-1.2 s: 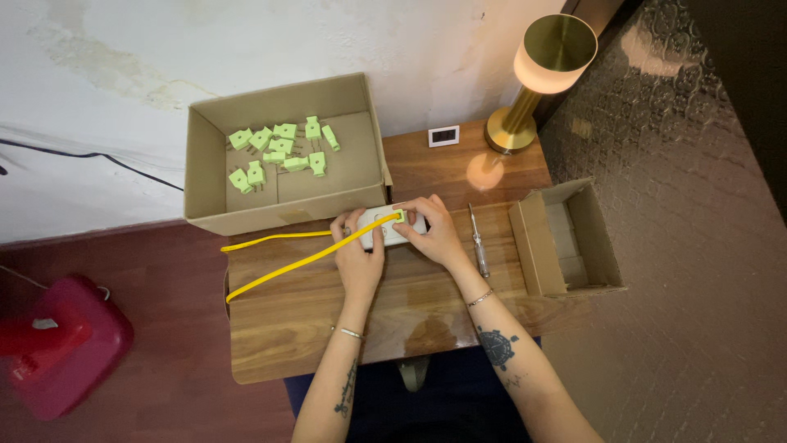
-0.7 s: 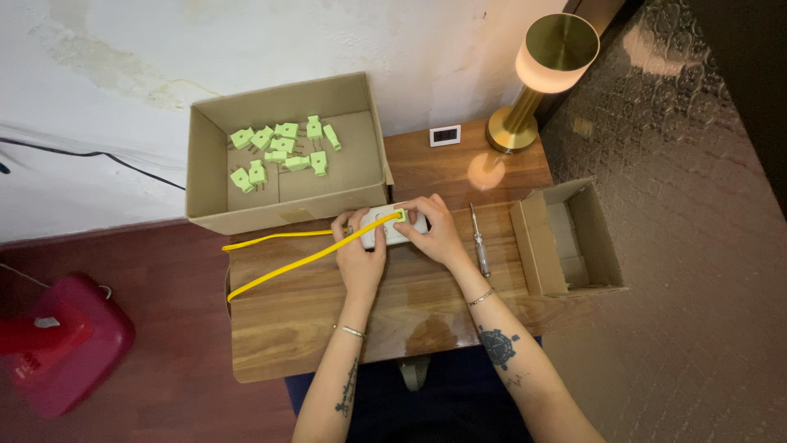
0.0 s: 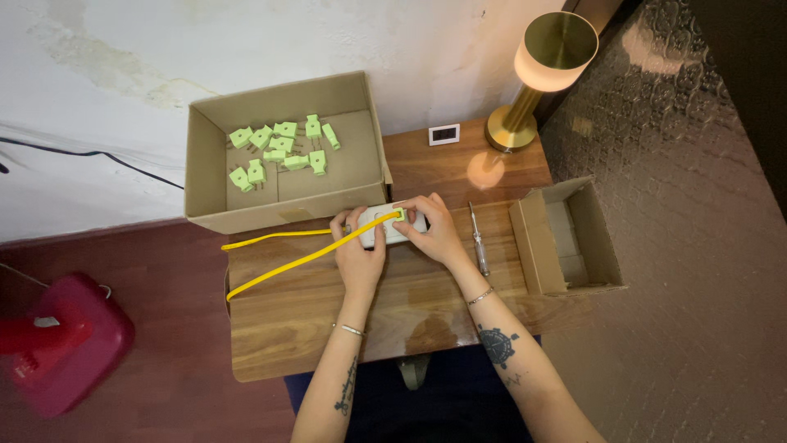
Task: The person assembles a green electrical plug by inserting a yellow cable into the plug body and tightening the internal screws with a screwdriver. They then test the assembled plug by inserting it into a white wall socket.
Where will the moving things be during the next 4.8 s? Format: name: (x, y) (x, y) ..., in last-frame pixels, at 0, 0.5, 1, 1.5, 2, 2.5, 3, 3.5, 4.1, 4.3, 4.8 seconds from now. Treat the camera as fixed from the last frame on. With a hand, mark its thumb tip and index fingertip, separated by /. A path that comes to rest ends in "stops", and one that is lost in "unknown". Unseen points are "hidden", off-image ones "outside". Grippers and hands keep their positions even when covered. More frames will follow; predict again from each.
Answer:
left hand: (379, 226)/(365, 209) (380, 226)/(364, 209) (388, 224)/(365, 209) (385, 224)/(365, 210) (400, 236)/(375, 210) stops

